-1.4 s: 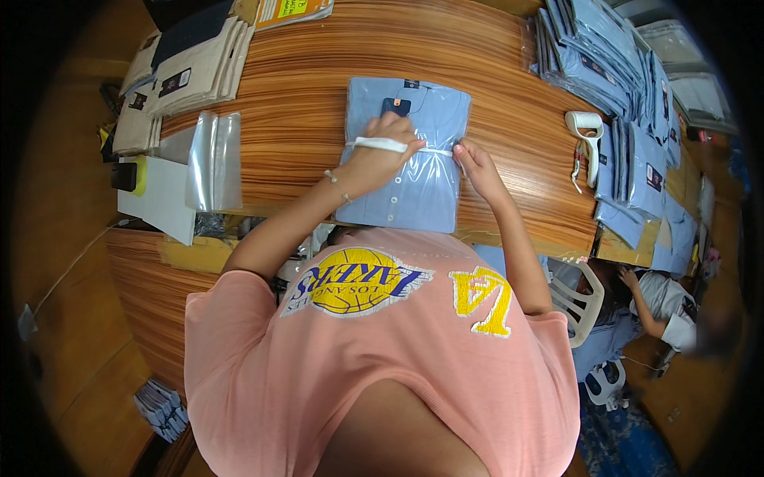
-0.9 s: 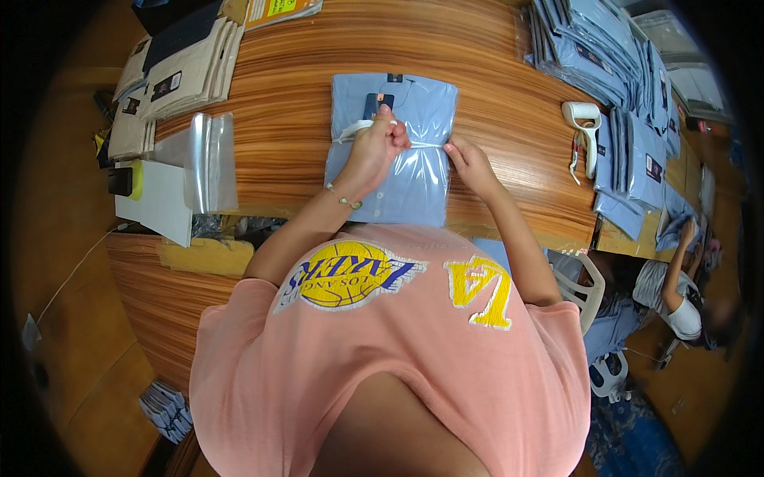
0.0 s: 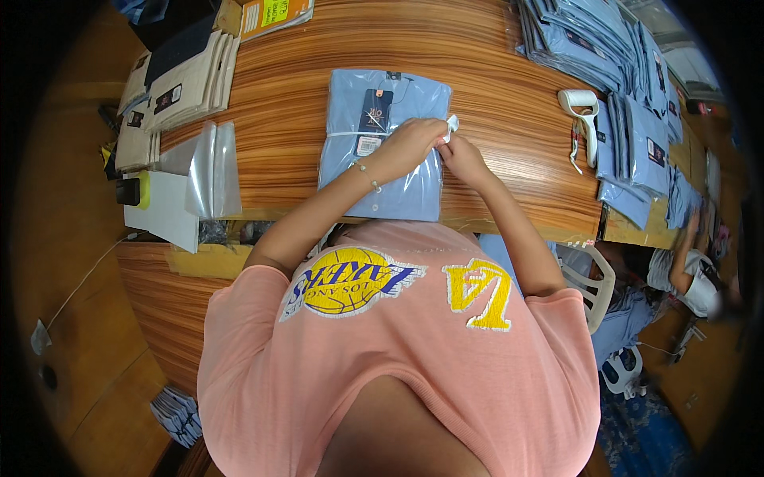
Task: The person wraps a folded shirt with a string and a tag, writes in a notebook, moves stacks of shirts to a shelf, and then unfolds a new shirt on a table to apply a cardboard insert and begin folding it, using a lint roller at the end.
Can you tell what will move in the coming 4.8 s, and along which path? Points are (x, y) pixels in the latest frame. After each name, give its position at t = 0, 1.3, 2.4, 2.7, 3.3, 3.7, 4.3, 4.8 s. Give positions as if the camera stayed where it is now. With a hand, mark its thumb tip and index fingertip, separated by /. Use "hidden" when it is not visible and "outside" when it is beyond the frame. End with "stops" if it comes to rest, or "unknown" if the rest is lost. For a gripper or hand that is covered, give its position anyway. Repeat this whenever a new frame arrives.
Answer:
white tying string: (446, 129) (446, 127) (442, 146) (442, 142) (442, 139) (435, 135) stops
red thread snips: (575, 144) (575, 144) (575, 144) (575, 144) (575, 144) (575, 144) (571, 143) (502, 160)
left hand: (443, 139)/(438, 136) (441, 131)/(432, 135) (437, 138)/(449, 132) (436, 138)/(446, 132) (423, 140)/(427, 137) (431, 152)/(407, 144) (407, 165)/(394, 168) (410, 156)/(397, 164)
right hand: (433, 140)/(439, 146) (445, 137)/(449, 130) (442, 137)/(433, 133) (445, 133)/(443, 132) (458, 136)/(461, 131) (458, 177)/(457, 183) (558, 142)/(571, 140) (497, 158)/(500, 143)

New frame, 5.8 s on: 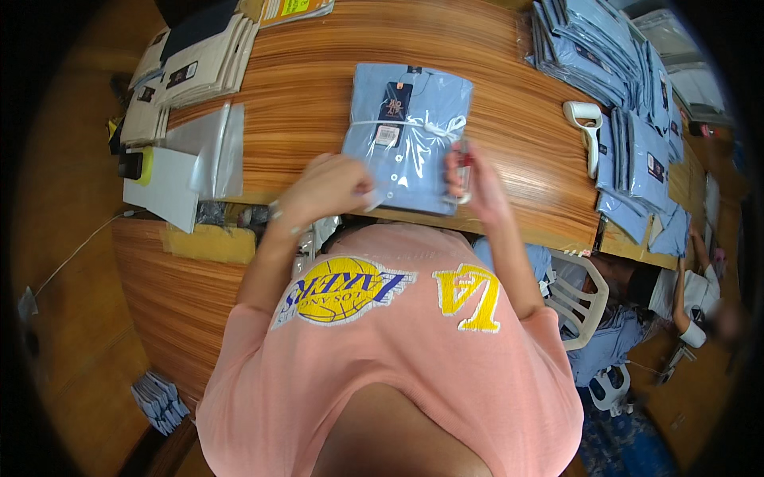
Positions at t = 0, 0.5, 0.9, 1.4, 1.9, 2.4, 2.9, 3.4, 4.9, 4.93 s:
bundle of bagged blue shirts: (407, 137) (404, 137) (407, 138) (412, 140) (419, 134) (441, 119) (529, 149) (523, 129) (527, 135) (527, 135)
white tying string: (434, 128) (438, 129) (434, 133) (455, 146) (420, 139) (418, 157) (528, 140) (512, 116) (518, 119) (518, 119)
red thread snips: (464, 165) (568, 173) (568, 173) (568, 173) (568, 173) (568, 173) hidden hidden hidden hidden
orange notebook: (296, 8) (296, 8) (296, 8) (296, 8) (296, 8) (296, 8) (296, 8) (305, 10) (350, 123) (350, 123)
left hand: (367, 196)/(363, 187) (441, 159)/(441, 115) (441, 161)/(435, 118) (444, 165)/(446, 122) (373, 92)/(371, 87) (388, 137)/(384, 113) (319, 25)/(305, 10) (311, 23)/(326, 10) (325, 124)/(306, 102) (325, 124)/(310, 101)
right hand: (470, 143)/(455, 150) (450, 127)/(454, 124) (446, 137)/(441, 127) (465, 155)/(468, 147) (461, 125)/(469, 117) (468, 154)/(482, 131) (572, 142)/(565, 147) (526, 85)/(528, 79) (385, 152)/(386, 137) (378, 156)/(378, 142)

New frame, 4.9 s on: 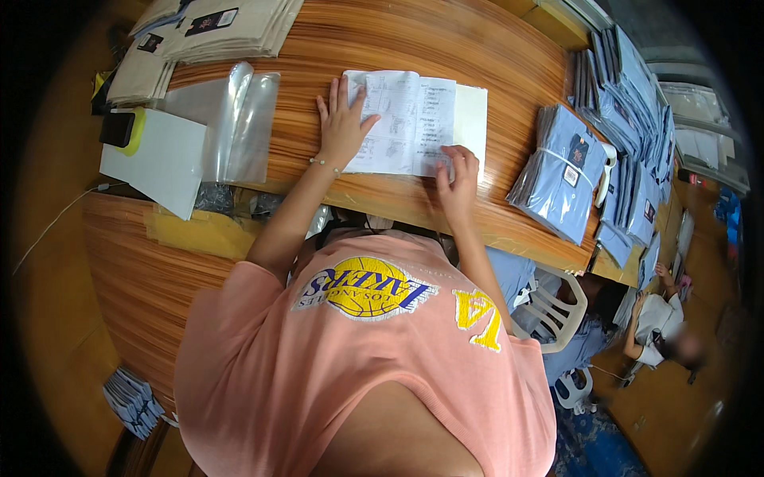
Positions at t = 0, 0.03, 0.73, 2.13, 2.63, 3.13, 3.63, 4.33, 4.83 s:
white tying string: (560, 157) (560, 157) (560, 157) (560, 157) (560, 157) (560, 157) (560, 157) (560, 157) (568, 172)
orange notebook: (412, 125) (413, 125) (415, 125) (412, 132) (412, 134) (415, 123) (412, 128) (454, 122) outside
pen: hidden hidden (416, 107) (494, 137) (493, 135) (508, 120) (414, 114) hidden hidden
left hand: (374, 116)/(359, 88) (375, 116)/(364, 88) (513, 130)/(528, 102) (461, 156)/(463, 133) (461, 155)/(462, 134) (430, 122)/(432, 99) (350, 106)/(347, 107) (457, 159)/(473, 128) (420, 18)/(416, 2)
right hand: (443, 163)/(446, 149) (435, 166)/(438, 152) (411, 138)/(417, 130) (471, 122)/(475, 120) (472, 120)/(474, 118) (475, 121)/(478, 118) (414, 150)/(424, 126) (523, 259)/(523, 231) (591, 202)/(593, 197)

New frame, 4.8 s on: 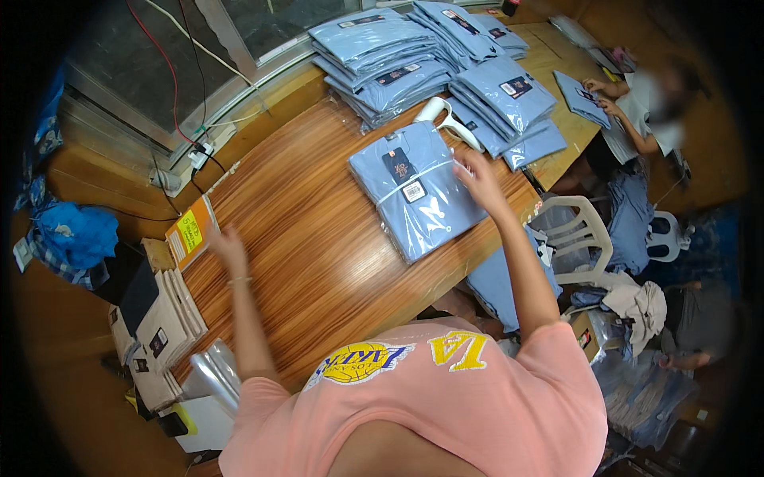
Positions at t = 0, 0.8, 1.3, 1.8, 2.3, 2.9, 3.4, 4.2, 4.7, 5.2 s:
bundle of bagged blue shirts: (418, 191) (391, 281) (349, 257) (512, 295) (473, 276) (401, 294) (402, 318) (380, 277) (364, 236) (350, 192)
white tying string: (415, 179) (401, 295) (383, 288) (515, 291) (476, 272) (398, 290) (406, 308) (386, 274) (345, 231) hidden
orange notebook: (192, 233) (197, 252) (197, 252) hidden hidden hidden hidden hidden hidden hidden
left hand: (232, 227)/(220, 219) (359, 306)/(338, 290) (348, 325)/(320, 307) (508, 331)/(483, 293) (470, 302)/(458, 271) (387, 317)/(382, 309) (366, 322)/(373, 317) (369, 336)/(374, 309) (349, 248)/(357, 237) (355, 214)/(348, 201)
right hand: (452, 173)/(451, 164) (425, 276)/(426, 232) (402, 280)/(389, 241) (530, 284)/(515, 277) (475, 277)/(461, 269) (421, 290)/(417, 287) (401, 284)/(397, 292) (423, 277)/(406, 268) (386, 252)/(391, 227) (384, 269)/(379, 260)

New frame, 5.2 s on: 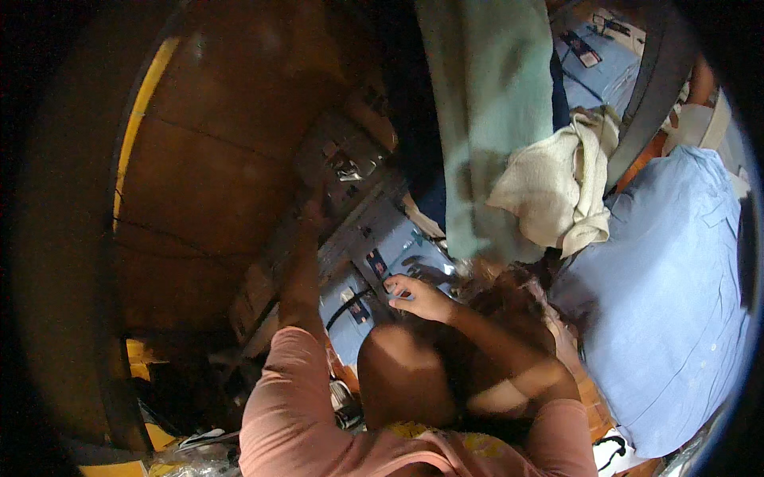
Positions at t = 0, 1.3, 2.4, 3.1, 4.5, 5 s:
loose light blue shirt: (663, 292) (663, 292) (663, 292) (686, 322) hidden hidden
left hand: (333, 195)/(322, 174) (355, 156)/(340, 139) (333, 165)/(328, 149) (694, 187)/(691, 175) unknown
right hand: (385, 303)/(382, 282) (383, 307)/(380, 293) (414, 292)/(413, 275) (685, 349)/(710, 327) unknown

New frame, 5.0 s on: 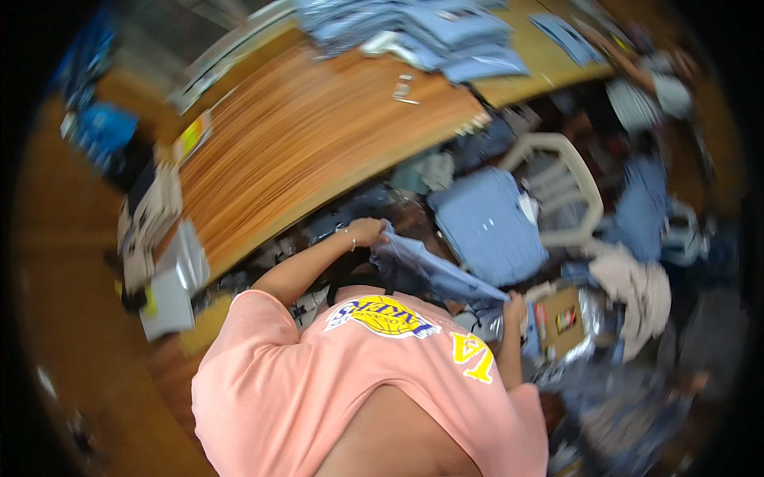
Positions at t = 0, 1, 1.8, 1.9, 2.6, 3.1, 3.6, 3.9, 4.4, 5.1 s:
loose light blue shirt: (439, 270) (237, 148) (296, 119) (296, 119) (296, 119) (236, 128) (212, 167) (228, 163) (234, 156) (220, 153)
left hand: (388, 239)/(380, 229) (160, 149)/(153, 142) (248, 207)/(235, 203) (266, 192)/(253, 186) (259, 187)/(246, 181) (216, 246)/(209, 246) (223, 225)/(210, 219) (237, 214)/(227, 205) (189, 141)/(180, 138) (198, 166)/(194, 166)
right hand: (506, 297)/(507, 294) (211, 237)/(202, 210) (355, 164)/(355, 144) (351, 165)/(352, 145) (350, 161)/(351, 141) (364, 140)/(370, 142) (359, 125)/(358, 107) (356, 118)/(351, 101) (307, 88)/(305, 80) (307, 80)/(302, 69)

